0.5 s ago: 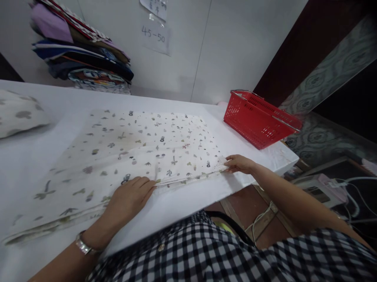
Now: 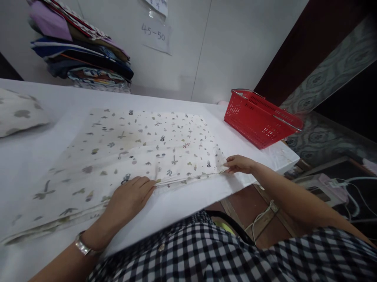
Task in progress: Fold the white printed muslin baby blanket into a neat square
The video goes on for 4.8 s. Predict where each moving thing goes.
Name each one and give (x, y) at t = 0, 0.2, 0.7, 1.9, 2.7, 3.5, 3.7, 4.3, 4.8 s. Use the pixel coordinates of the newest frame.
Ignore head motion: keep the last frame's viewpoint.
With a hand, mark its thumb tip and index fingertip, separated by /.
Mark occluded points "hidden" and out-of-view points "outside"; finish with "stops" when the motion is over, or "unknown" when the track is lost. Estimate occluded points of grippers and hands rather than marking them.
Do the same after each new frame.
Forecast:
white printed muslin blanket: (141, 148) (141, 149) (142, 151) (148, 151) (148, 151) (148, 152) (149, 152) (158, 152) (166, 153)
left hand: (153, 188)/(155, 185) (154, 188)/(155, 185) (154, 188)/(154, 187) (162, 185)/(167, 183) (169, 179)/(166, 180) (165, 188)/(168, 189) (166, 189)/(169, 189) (167, 195)/(169, 192) (146, 199)/(146, 200)
right hand: (223, 168)/(228, 165) (223, 171)/(228, 167) (221, 171)/(229, 166) (218, 174)/(213, 171) (211, 175)/(206, 173) (215, 177)/(208, 176) (215, 178)/(207, 177) (201, 187)/(194, 182) (173, 195)/(165, 193)

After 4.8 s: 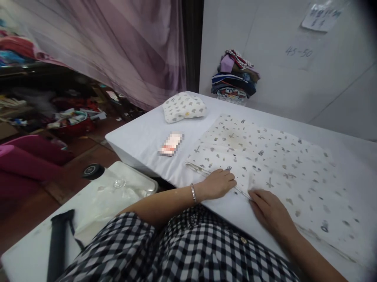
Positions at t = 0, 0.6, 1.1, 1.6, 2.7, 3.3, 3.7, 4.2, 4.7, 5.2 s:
left hand: (233, 186)/(231, 186) (218, 177)/(215, 173) (216, 171)/(212, 173) (212, 177)/(212, 174) (204, 166)/(209, 163) (209, 171)/(210, 172) (209, 170)/(210, 171) (207, 173)/(206, 175) (206, 172)/(207, 174) (205, 168)/(212, 165)
right hand: (253, 202)/(247, 194) (237, 191)/(234, 185) (234, 187)/(230, 182) (234, 189)/(230, 183) (235, 187)/(231, 185) (236, 185)/(233, 186) (236, 186)/(232, 184) (235, 188)/(230, 184) (230, 191)/(229, 185) (231, 191)/(229, 184)

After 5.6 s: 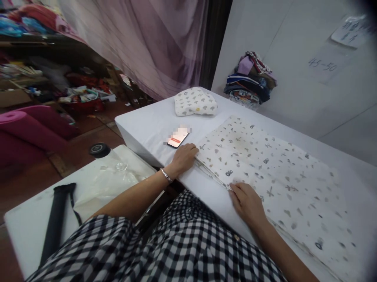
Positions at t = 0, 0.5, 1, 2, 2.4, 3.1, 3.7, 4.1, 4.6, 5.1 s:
left hand: (193, 156)/(198, 154) (190, 156)/(196, 155) (187, 156)/(192, 156) (194, 153)/(195, 152) (204, 147)/(204, 146) (205, 149)/(203, 144) (220, 181)/(221, 181) (214, 184)/(215, 186) (213, 184)/(217, 185) (215, 186)/(215, 182)
right hand: (232, 192)/(229, 186) (236, 189)/(231, 187) (234, 190)/(230, 187) (230, 190)/(228, 185) (229, 190)/(228, 184) (237, 184)/(231, 185) (236, 184)/(230, 184) (236, 186)/(230, 181) (228, 192)/(225, 185) (232, 190)/(226, 184)

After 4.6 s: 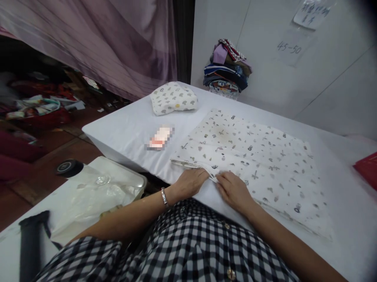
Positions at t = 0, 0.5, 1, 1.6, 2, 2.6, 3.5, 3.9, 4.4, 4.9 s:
white printed muslin blanket: (251, 155) (254, 158) (256, 159) (256, 159) (255, 160) (253, 160) (236, 149) (235, 148) (235, 144) (234, 144)
left hand: (203, 180)/(207, 180) (204, 181)/(205, 177) (177, 168)/(180, 166) (170, 174)/(173, 172) (165, 168)/(163, 160) (167, 160)/(167, 158) (210, 180)/(213, 174) (209, 177)/(209, 172) (209, 172)/(208, 168) (212, 171)/(210, 170)
right hand: (218, 185)/(214, 178) (221, 182)/(215, 178) (220, 183)/(215, 178) (217, 184)/(213, 181) (217, 184)/(213, 180) (217, 185)/(212, 181) (214, 181)/(214, 179) (233, 187)/(228, 179) (312, 225)/(305, 210) (326, 238)/(322, 223)

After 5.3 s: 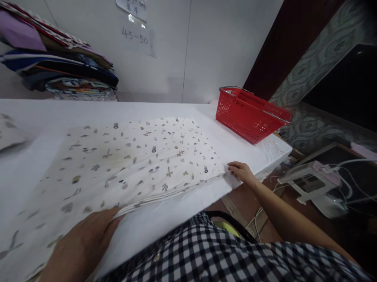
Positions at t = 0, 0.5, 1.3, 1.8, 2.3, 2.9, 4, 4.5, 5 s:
white printed muslin blanket: (130, 161) (130, 160) (130, 162) (129, 161) (130, 162) (138, 165) hidden (100, 14) (144, 126)
left hand: (115, 219)/(118, 213) (117, 220)/(120, 214) (117, 224)/(120, 215) (118, 223)/(122, 215) (121, 223)/(123, 214) (117, 227)/(125, 219) unknown
right hand: (231, 167)/(227, 167) (222, 172)/(225, 172) (224, 170)/(225, 172) (225, 169)/(226, 170) (222, 171)/(223, 169) (220, 169)/(221, 168) unknown

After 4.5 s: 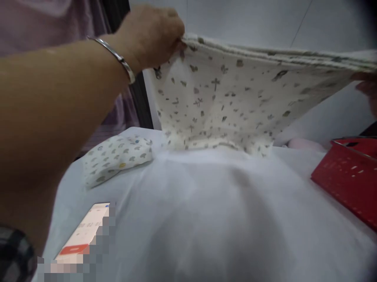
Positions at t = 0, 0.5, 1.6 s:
white printed muslin blanket: (230, 98) (221, 173) (220, 212)
left hand: (179, 45)/(156, 44) (186, 192)/(191, 194) (185, 269)/(188, 271)

